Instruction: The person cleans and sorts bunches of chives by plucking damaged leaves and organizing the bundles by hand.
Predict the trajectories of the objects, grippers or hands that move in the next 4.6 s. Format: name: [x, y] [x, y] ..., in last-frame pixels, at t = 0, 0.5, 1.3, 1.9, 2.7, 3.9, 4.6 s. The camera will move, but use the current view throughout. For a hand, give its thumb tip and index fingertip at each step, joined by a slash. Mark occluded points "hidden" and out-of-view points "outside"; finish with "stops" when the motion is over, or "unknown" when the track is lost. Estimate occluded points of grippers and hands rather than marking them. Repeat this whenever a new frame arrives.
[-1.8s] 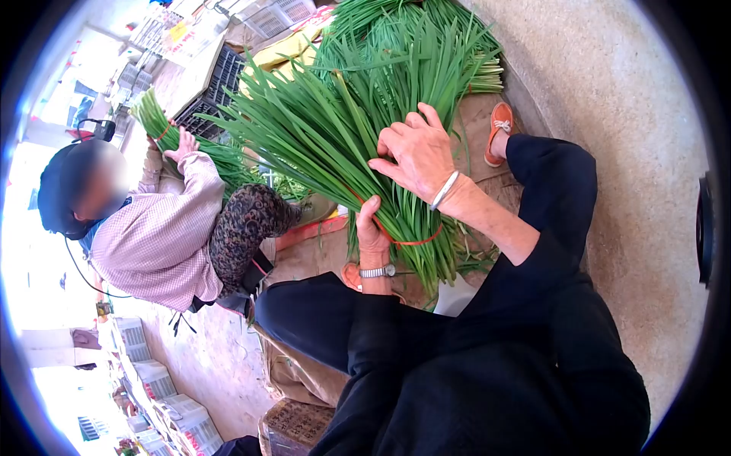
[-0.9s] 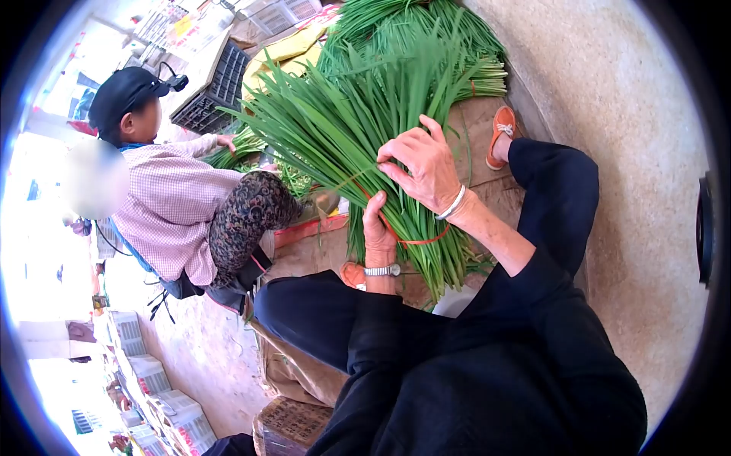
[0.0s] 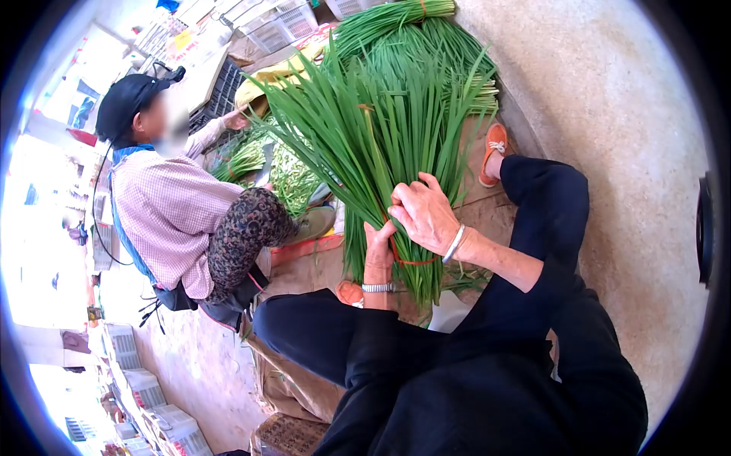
bunch of green chives with red band: [386, 160] [396, 165] [406, 153] [413, 155] [411, 151] [405, 153] [429, 155]
yellowed chive leaf: [373, 148] [377, 148] [393, 156] hidden hidden hidden hidden
left hand: [397, 219]/[392, 198] [406, 225]/[402, 202] [419, 215]/[405, 199] [418, 214]/[408, 195] [413, 219]/[400, 195] [418, 214]/[405, 191] [408, 207]/[411, 215]
right hand: [395, 210]/[401, 203] [402, 206]/[408, 200] [402, 176]/[404, 179] [519, 77]/[514, 81] [497, 109]/[497, 107] [491, 95]/[487, 97] [450, 198]/[449, 177]

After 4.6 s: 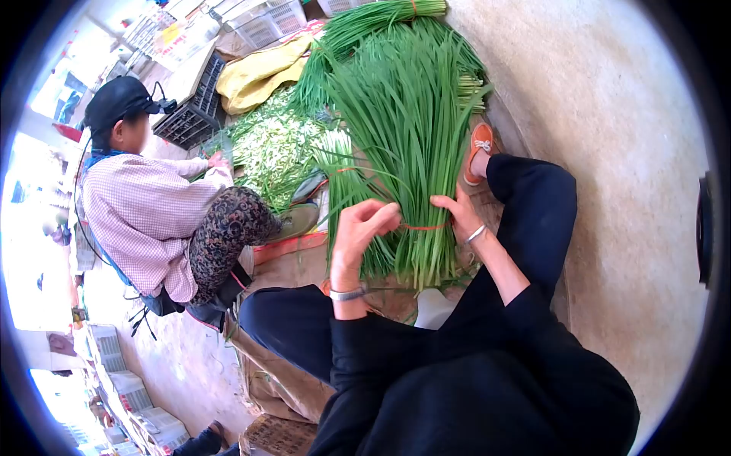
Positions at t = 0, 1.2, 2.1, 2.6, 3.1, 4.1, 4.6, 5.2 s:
bunch of green chives with red band: [413, 154] [365, 183] [368, 179] [372, 168] [385, 160] [389, 163] [384, 164] [383, 162]
left hand: [392, 207]/[394, 215] [363, 210]/[362, 198] [369, 203]/[367, 191] [372, 201]/[376, 190] [389, 211]/[363, 199] [403, 206]/[386, 187] [400, 202]/[383, 184] [399, 202]/[382, 187]
right hand: [435, 199]/[434, 176] [402, 194]/[412, 174] [373, 167]/[379, 157] [365, 173]/[370, 167] [343, 215]/[343, 216] [419, 95]/[423, 90] [408, 151]/[398, 152] [391, 155]/[395, 147]

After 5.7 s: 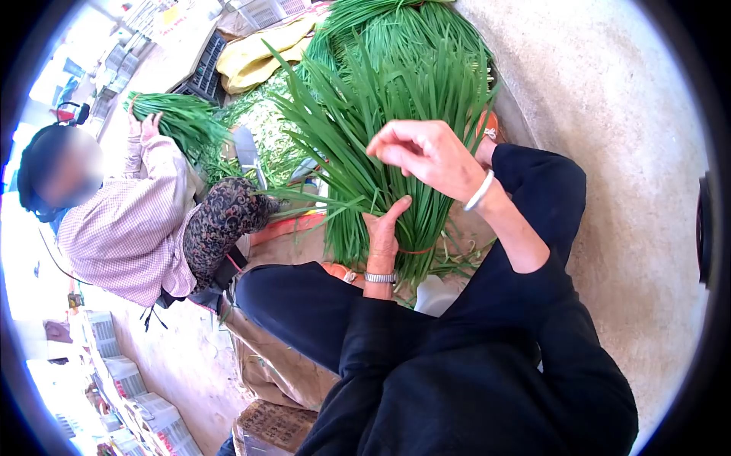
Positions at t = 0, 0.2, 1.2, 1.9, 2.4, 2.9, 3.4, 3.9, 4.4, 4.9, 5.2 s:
bunch of green chives with red band: [391, 157] [402, 157] [412, 162] [417, 162] [420, 164] [419, 168] [422, 171] [427, 171] [426, 172] [377, 167] [372, 163]
left hand: [408, 200]/[385, 181] [411, 205]/[386, 184] [389, 193]/[386, 181] [397, 195]/[387, 184] [400, 198]/[387, 186] [401, 197]/[398, 191] [403, 202]/[396, 193] [405, 204]/[398, 196] [404, 205]/[394, 194] [356, 198]/[369, 184] [348, 197]/[366, 182]
right hand: [383, 153]/[380, 155] [355, 138]/[349, 135] [372, 132]/[364, 119] [369, 86]/[359, 79] [377, 44]/[380, 46] [382, 116]/[373, 117] [374, 113]/[373, 107] [390, 43]/[392, 42] [365, 86]/[367, 77] [480, 63]/[491, 47] [421, 177]/[419, 166]

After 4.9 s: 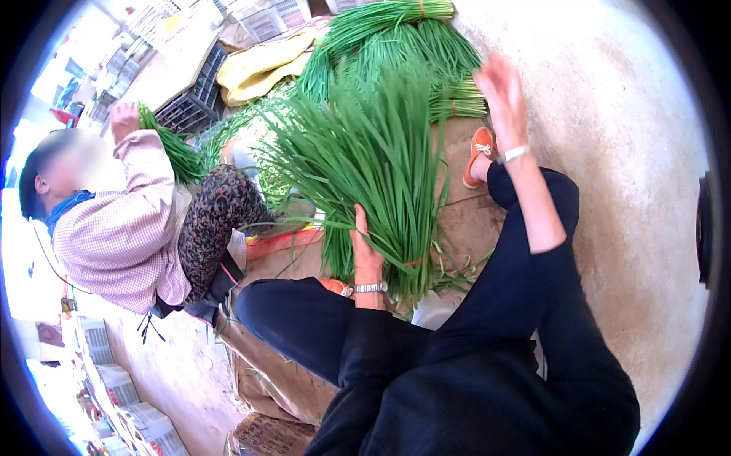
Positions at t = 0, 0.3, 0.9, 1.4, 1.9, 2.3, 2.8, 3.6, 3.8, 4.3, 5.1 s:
left hand: [356, 208]/[369, 194] [348, 206]/[366, 192] [390, 210]/[370, 194] [371, 211]/[363, 197] [371, 210]/[361, 195] [402, 217]/[381, 193] [379, 216]/[368, 198] [393, 217]/[375, 196] [394, 218]/[374, 197] [395, 218]/[375, 197] [389, 223]/[372, 200]
right hand: [478, 73]/[488, 58] [421, 186]/[417, 176] [401, 189]/[407, 175] [411, 189]/[412, 176] [394, 195]/[410, 167] [393, 191]/[409, 171] [399, 189]/[403, 174] [401, 118]/[396, 114] [365, 117]/[372, 114] [359, 113]/[370, 105] [384, 93]/[382, 100]

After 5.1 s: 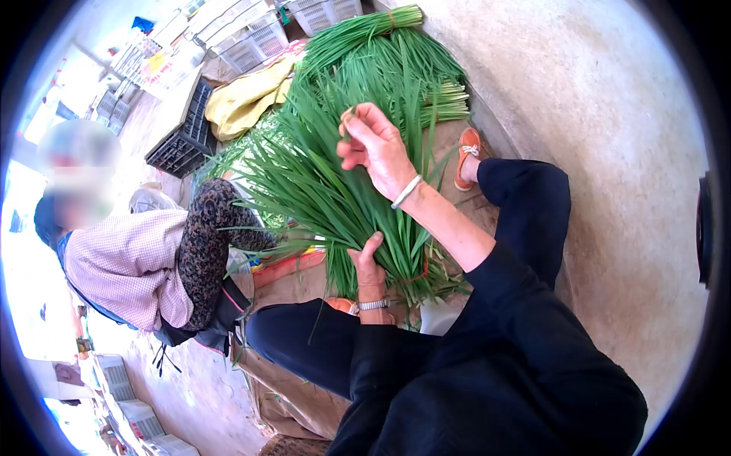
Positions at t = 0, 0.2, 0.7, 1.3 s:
right hand: [348, 114]/[347, 121] [313, 144]/[307, 151] [430, 89]/[422, 90] [399, 112]/[399, 109]

